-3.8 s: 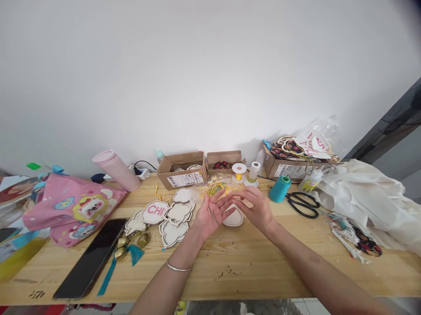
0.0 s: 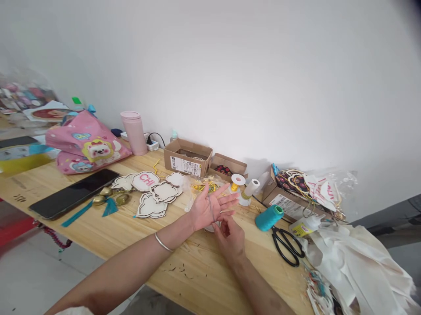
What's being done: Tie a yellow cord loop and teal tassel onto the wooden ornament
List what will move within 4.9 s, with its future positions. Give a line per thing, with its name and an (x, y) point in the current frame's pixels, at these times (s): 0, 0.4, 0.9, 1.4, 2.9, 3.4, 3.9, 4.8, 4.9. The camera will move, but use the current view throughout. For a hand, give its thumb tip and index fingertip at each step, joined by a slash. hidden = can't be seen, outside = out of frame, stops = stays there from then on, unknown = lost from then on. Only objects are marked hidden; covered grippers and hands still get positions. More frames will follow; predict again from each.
teal thread loops: (210, 207) (210, 209) (207, 203) (204, 204) (192, 188) (191, 190) (200, 201) (212, 219) (212, 219)
left hand: (209, 183)/(230, 183) (210, 185)/(221, 191) (210, 186)/(219, 173) (210, 186)/(221, 175) (191, 171)/(198, 159) (191, 170)/(201, 159) (201, 175)/(217, 169) (214, 188)/(241, 211) (214, 188)/(241, 213)
right hand: (214, 224)/(216, 222) (215, 224)/(213, 226) (216, 225)/(220, 212) (223, 234)/(226, 243) (277, 266)/(274, 273) (291, 240)/(294, 247) unknown

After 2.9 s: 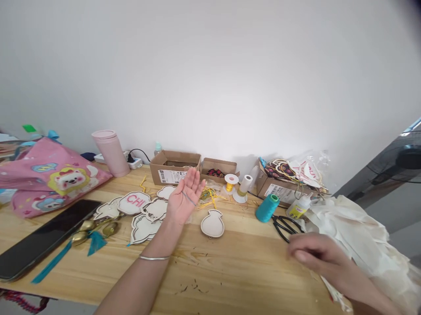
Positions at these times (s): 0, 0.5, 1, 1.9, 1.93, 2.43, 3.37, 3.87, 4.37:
teal thread loops: (188, 198) (188, 200) (199, 209) (214, 224) (215, 224) (217, 230) (201, 222) (192, 221) (198, 211)
left hand: (183, 180)/(188, 167) (183, 180)/(191, 166) (195, 183)/(209, 173) (210, 192)/(241, 208) (210, 192)/(242, 210) (224, 203)/(247, 215) (210, 199)/(229, 207) (194, 196)/(214, 197) (198, 188)/(210, 177)
right hand: (285, 250)/(284, 259) (291, 222)/(295, 227) unknown

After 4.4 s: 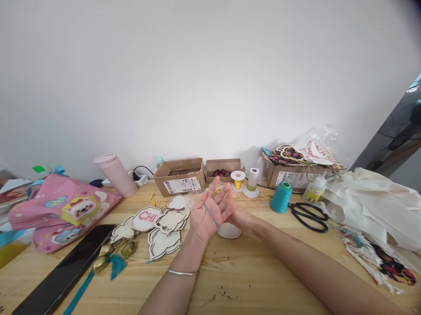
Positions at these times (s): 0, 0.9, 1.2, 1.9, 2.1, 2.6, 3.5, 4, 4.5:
teal thread loops: (210, 214) (232, 227) (230, 234) (207, 209) (212, 211) (230, 231) (215, 211) (230, 226) (217, 224)
left hand: (206, 192)/(215, 178) (225, 195)/(257, 208) (240, 211)/(263, 219) (201, 189)/(210, 177) (201, 187)/(221, 181) (226, 198)/(265, 221) (197, 189)/(220, 181) (226, 197)/(259, 211) (218, 199)/(236, 191)
right hand: (218, 203)/(210, 216) (228, 205)/(228, 207) (227, 207)/(230, 211) (227, 226)/(234, 232) (230, 225)/(238, 231) (227, 205)/(228, 207) (229, 221)/(233, 225) (228, 206)/(228, 208) (229, 212)/(232, 217)

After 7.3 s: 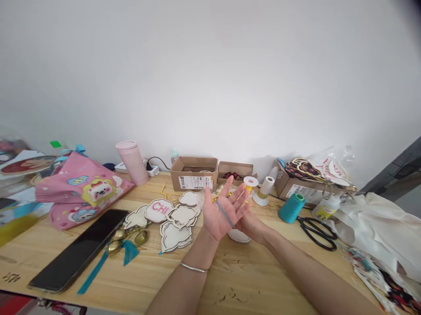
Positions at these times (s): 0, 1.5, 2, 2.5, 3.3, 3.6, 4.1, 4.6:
teal thread loops: (224, 214) (219, 217) (216, 222) (223, 216) (231, 215) (241, 227) (231, 227) (218, 207)
left hand: (208, 186)/(230, 176) (225, 199)/(243, 195) (218, 202)/(226, 208) (216, 191)/(232, 181) (218, 189)/(243, 189) (238, 198)/(267, 213) (242, 213)/(264, 221) (213, 187)/(223, 177)
right hand: (230, 209)/(219, 218) (246, 204)/(249, 208) (260, 205)/(258, 208) unknown

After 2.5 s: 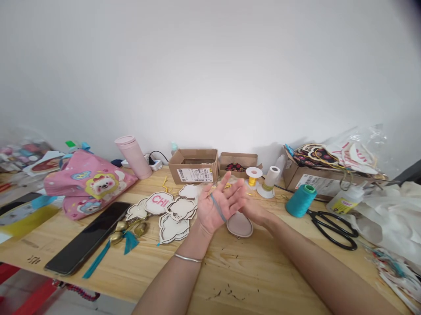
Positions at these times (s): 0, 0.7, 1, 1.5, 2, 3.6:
teal thread loops: (218, 208) (227, 208) (237, 220) (225, 220) (214, 199) (216, 200)
left hand: (211, 183)/(228, 172) (213, 181)/(241, 180) (235, 190)/(266, 206) (237, 206)/(261, 215) (208, 178)/(220, 168) (197, 177)/(220, 167)

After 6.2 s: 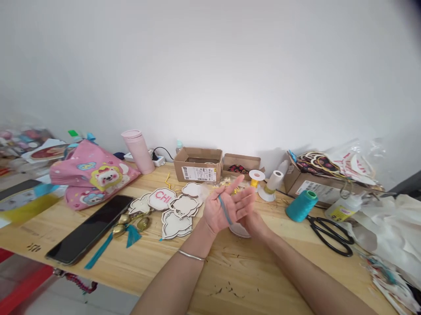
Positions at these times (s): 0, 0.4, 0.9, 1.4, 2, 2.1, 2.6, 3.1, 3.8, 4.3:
teal thread loops: (224, 210) (215, 196) (230, 208) (242, 223) (234, 221) (236, 224) (222, 201) (237, 210) (230, 217) (220, 199)
left hand: (224, 185)/(241, 175) (198, 175)/(217, 164) (220, 179)/(246, 181) (242, 191)/(275, 216) (250, 210)/(266, 215) (255, 218)/(271, 228) (214, 177)/(229, 169) (224, 183)/(252, 188) (240, 193)/(263, 192) (214, 179)/(223, 168)
right hand: (230, 205)/(220, 216) (231, 215)/(228, 221) (237, 210)/(239, 211) (242, 201)/(244, 204) (253, 191)/(253, 195) (251, 190)/(250, 194) (237, 215)/(239, 220) (248, 213)/(250, 217) (253, 199)/(255, 205) (233, 213)/(235, 210)

